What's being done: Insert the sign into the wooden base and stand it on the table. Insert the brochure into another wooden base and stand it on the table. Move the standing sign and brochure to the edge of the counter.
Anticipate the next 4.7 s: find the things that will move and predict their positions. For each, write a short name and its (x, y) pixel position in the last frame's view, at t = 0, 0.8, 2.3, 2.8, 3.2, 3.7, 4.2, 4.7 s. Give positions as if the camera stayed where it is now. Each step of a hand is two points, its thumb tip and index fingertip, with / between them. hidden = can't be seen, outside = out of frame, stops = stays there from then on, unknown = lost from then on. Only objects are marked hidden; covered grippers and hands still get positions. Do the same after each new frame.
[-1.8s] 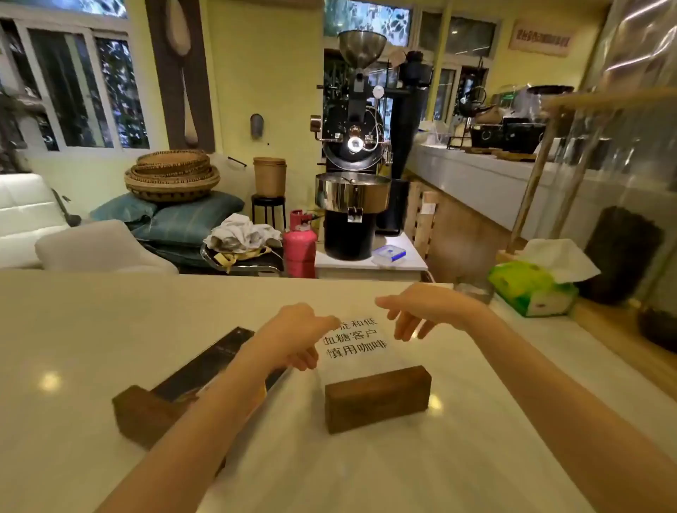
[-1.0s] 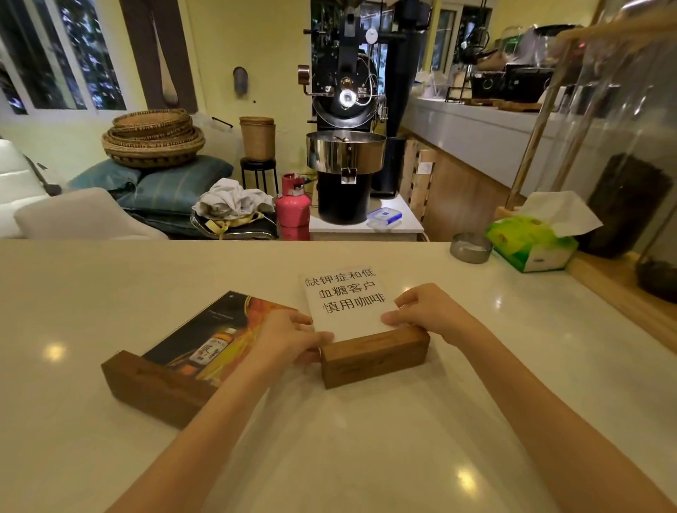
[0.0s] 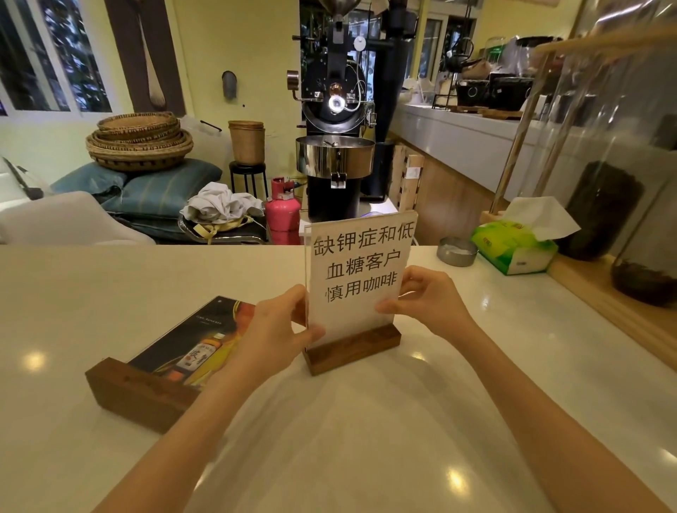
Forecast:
white Chinese text sign in wooden base: (358, 289) (355, 290) (355, 290) (355, 290) (355, 290) (359, 292) (426, 285) (525, 285)
black and orange brochure in wooden base: (188, 360) (197, 362) (227, 311) (221, 318) (226, 315) (228, 311) (298, 286) (411, 263)
left hand: (325, 326)/(322, 304) (205, 325)/(204, 314) (205, 323)/(195, 288) (203, 326)/(189, 292) (249, 367)/(179, 275) (254, 368)/(194, 277) (312, 334)/(267, 252) (414, 309)/(378, 233)
right hand: (377, 308)/(386, 285) (242, 379)/(248, 389) (257, 354)/(268, 342) (261, 370)/(266, 341) (387, 317)/(409, 285) (376, 320)/(369, 287) (443, 317)/(434, 287) (544, 322)/(537, 292)

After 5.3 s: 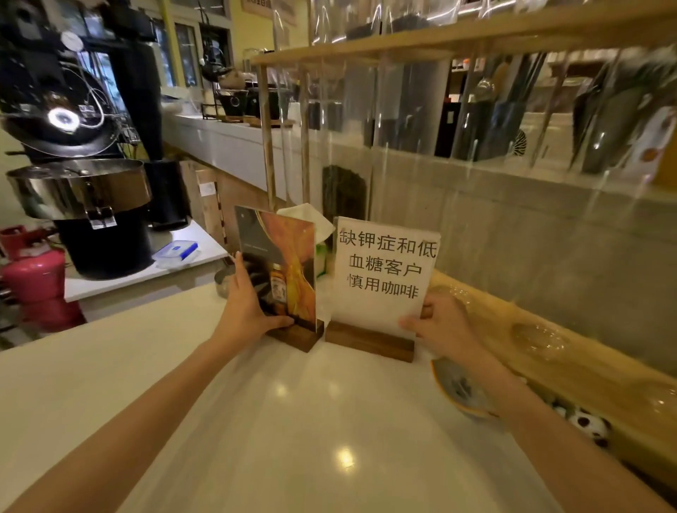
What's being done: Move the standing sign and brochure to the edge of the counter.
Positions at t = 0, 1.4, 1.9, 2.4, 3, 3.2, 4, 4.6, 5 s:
white Chinese text sign in wooden base: (381, 288) (411, 288) (413, 292) (413, 292) (413, 292) (413, 292) (416, 285) stops
black and orange brochure in wooden base: (281, 275) (338, 260) (339, 256) (340, 252) (349, 247) stops
left hand: (294, 323)/(240, 249) (354, 310)/(331, 295) (345, 300)/(336, 303) (348, 296)/(336, 298) (354, 291)/(339, 289) (356, 291)/(339, 287) (362, 291)/(366, 299) (382, 370)/(383, 358) (378, 365)/(383, 353)
right hand: (399, 322)/(396, 302) (418, 226)/(426, 194) (349, 217)/(363, 224) (352, 209)/(358, 215) (360, 204)/(364, 214) (360, 202)/(363, 213) (362, 195)/(369, 198) (392, 221)/(393, 218) (394, 220)/(398, 219)

